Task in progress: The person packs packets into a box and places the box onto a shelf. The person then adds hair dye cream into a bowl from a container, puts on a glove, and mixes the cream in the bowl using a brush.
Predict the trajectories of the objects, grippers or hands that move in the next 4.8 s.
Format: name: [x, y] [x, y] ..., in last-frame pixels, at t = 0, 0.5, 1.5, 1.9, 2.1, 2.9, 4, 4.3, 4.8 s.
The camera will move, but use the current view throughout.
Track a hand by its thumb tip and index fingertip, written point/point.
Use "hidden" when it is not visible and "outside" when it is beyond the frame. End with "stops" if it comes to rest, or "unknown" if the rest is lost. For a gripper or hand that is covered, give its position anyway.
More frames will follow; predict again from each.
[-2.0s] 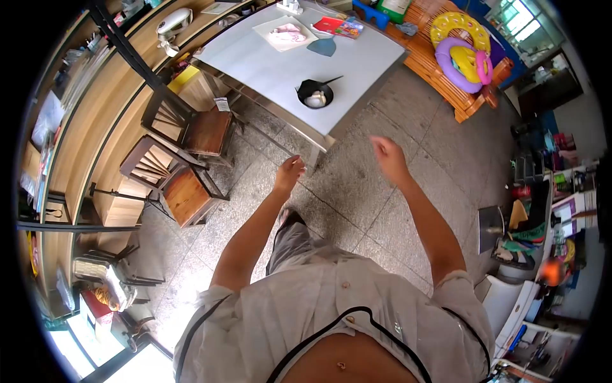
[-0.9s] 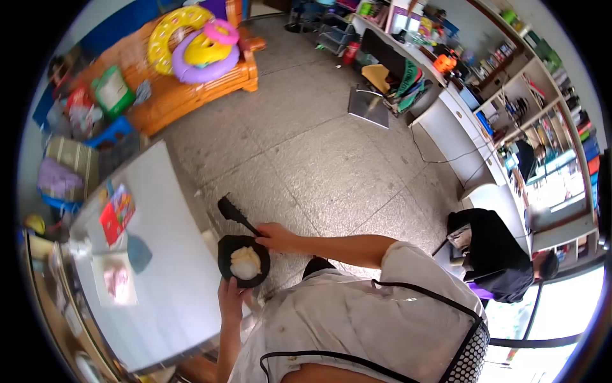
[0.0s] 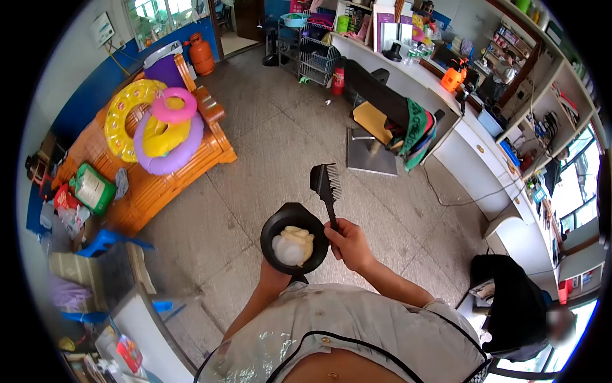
black mixing bowl: [294, 239] [306, 54] [298, 8] [309, 7] [312, 5] [331, 1] [340, 9] [338, 2] [329, 0]
black tint brush: [328, 194] [330, 64] [304, 21] [314, 19] [316, 19] hidden hidden [335, 14] [328, 13]
yellow-green lid: [343, 18] [343, 18] [343, 18] [341, 15] [342, 19] [360, 44] [385, 57] [380, 53] [366, 30]
left hand: [295, 254]/[291, 233] [309, 100]/[312, 94] [291, 22]/[297, 24] [301, 19]/[304, 21] [310, 22]/[308, 21] [325, 18]/[328, 16] [332, 16]/[336, 19] [332, 17]/[335, 18] [325, 15]/[328, 17]
right hand: [327, 230]/[324, 231] [340, 90]/[336, 90] [324, 28]/[326, 28] [339, 19]/[347, 15] [339, 21]/[347, 18] [355, 44]/[366, 48] [382, 58]/[391, 62] [379, 55]/[386, 58] [342, 19]/[341, 18]

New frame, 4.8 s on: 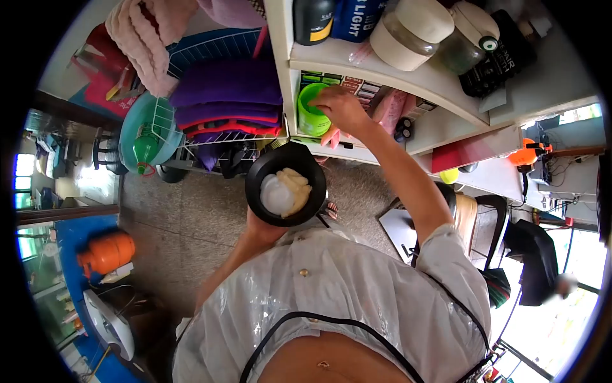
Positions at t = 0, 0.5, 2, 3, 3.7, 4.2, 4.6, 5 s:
black mixing bowl: [286, 186] [264, 187] [292, 177] [294, 153] [294, 156] [287, 161] [280, 173] [250, 184]
black tint brush: [322, 220] [304, 219] [322, 213] [330, 187] [332, 191] [325, 196] [318, 202] [286, 210]
thin metal spoon: hidden [315, 98] [332, 108] [336, 144] [330, 148] [334, 130] [326, 107] hidden
left hand: [291, 198]/[294, 179] [279, 203]/[280, 182] [265, 170]/[292, 162] [272, 144]/[299, 137] [267, 152]/[291, 142] [268, 165]/[292, 151] [259, 170]/[278, 158] [222, 187]/[247, 169]
right hand: [320, 109]/[312, 105] [321, 95]/[321, 88] [339, 107]/[343, 107] [381, 152]/[376, 146] [378, 156]/[374, 150] [381, 140]/[378, 134] [339, 112]/[333, 102] [365, 121]/[368, 106]

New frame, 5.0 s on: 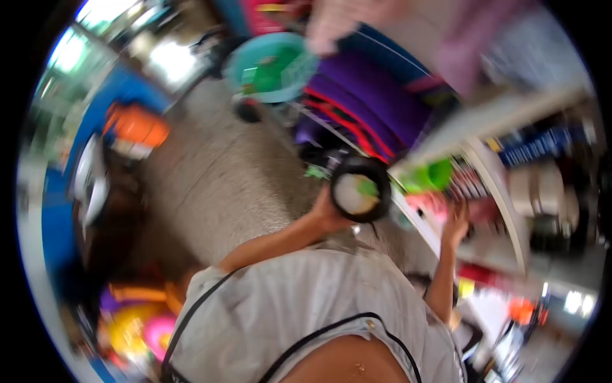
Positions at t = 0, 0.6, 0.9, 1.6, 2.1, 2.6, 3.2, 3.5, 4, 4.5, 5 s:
black mixing bowl: [361, 190] [309, 187] [319, 187] [334, 252] [356, 374] outside outside outside outside outside outside
black tint brush: [374, 230] hidden hidden [333, 293] outside outside outside outside outside outside outside
pink rubber glove: [429, 203] [429, 203] [429, 203] [402, 308] outside outside outside outside outside outside outside
left hand: [335, 172]/[367, 177] [281, 178]/[309, 170] [302, 168]/[326, 165] [332, 231]/[353, 239] [357, 370]/[363, 376] outside outside outside outside outside outside
right hand: [451, 204]/[459, 195] [426, 188]/[428, 186] [467, 196]/[461, 197] [418, 304]/[425, 301] [338, 382]/[334, 378] outside outside outside outside outside outside

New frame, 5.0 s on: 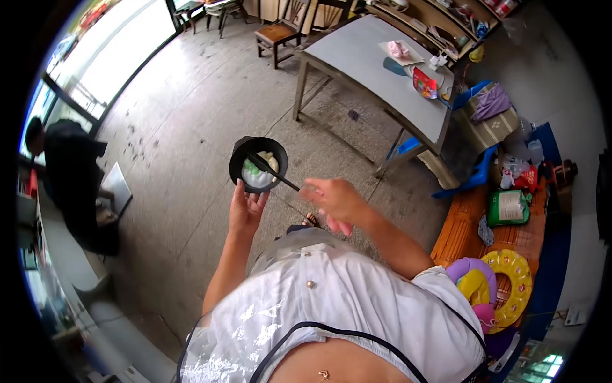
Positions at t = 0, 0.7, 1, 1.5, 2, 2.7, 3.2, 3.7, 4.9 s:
black mixing bowl: [258, 165] [323, 64] [327, 56] stops
black tint brush: [272, 171] [341, 68] [340, 58] hidden hidden hidden hidden [334, 36] [334, 36]
pink rubber glove: [336, 220] [375, 69] [357, 40] [310, 23] [305, 31] [301, 33] [302, 36] [295, 33] [310, 39]
left hand: [241, 180]/[248, 172] [315, 61]/[312, 67] [319, 52]/[316, 58] [307, 22]/[311, 26] [291, 30]/[298, 33] [300, 36]/[282, 32] [300, 30]/[296, 32] [296, 29]/[295, 32] [282, 52]/[279, 58]
right hand: [308, 193]/[311, 193] [387, 62]/[380, 61] [373, 34]/[363, 36] [321, 15]/[318, 19] [314, 24]/[309, 26] [303, 23]/[295, 25] [301, 30]/[296, 33] [303, 37]/[298, 36] [324, 38]/[312, 39]

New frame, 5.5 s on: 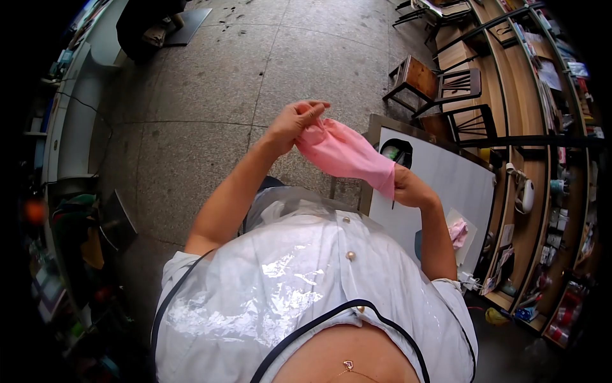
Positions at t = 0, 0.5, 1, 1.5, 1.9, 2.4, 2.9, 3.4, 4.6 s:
pink rubber glove: [344, 153] [355, 140] [351, 132] [349, 129] [339, 132] [379, 108] [333, 95] [341, 98] [328, 134]
left hand: [320, 107]/[327, 110] [360, 159]/[352, 150] [355, 155]/[355, 154] [363, 156]/[351, 160] [368, 166]/[356, 165] [349, 131]/[352, 127] [305, 75]/[313, 83] [322, 82]/[319, 85] [358, 147]/[353, 148]
right hand: [381, 188]/[367, 176] [353, 135]/[347, 132] [355, 138]/[350, 124] [353, 130]/[339, 132] [325, 129]/[320, 136] [345, 87]/[355, 66] [375, 129]/[370, 101] [371, 112]/[365, 107] [340, 139]/[334, 136]

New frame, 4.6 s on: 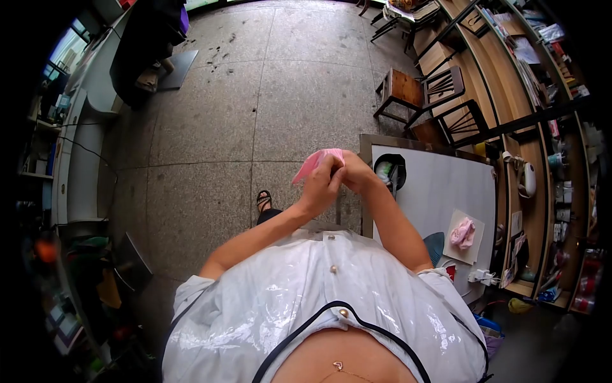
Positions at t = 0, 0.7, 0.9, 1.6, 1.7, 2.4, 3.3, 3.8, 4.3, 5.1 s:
pink rubber glove: [317, 162] [338, 157] [340, 146] [338, 163] [344, 160] [350, 148] [360, 163] [365, 164] [357, 154] [362, 165]
left hand: [345, 169]/[341, 170] [371, 192]/[367, 189] [366, 189]/[366, 182] [297, 111]/[295, 118] [294, 113]/[290, 116] [352, 187]/[351, 176] [321, 135]/[326, 137] [321, 143]/[324, 146] [366, 192]/[362, 186] [323, 136]/[327, 142]
right hand: [329, 164]/[323, 162] [319, 135]/[310, 137] [315, 135]/[301, 132] [325, 139]/[307, 129] [322, 142]/[316, 123] [334, 129]/[332, 115] [383, 124]/[345, 109] [390, 128]/[351, 113] [376, 123]/[342, 112] [386, 124]/[346, 112]

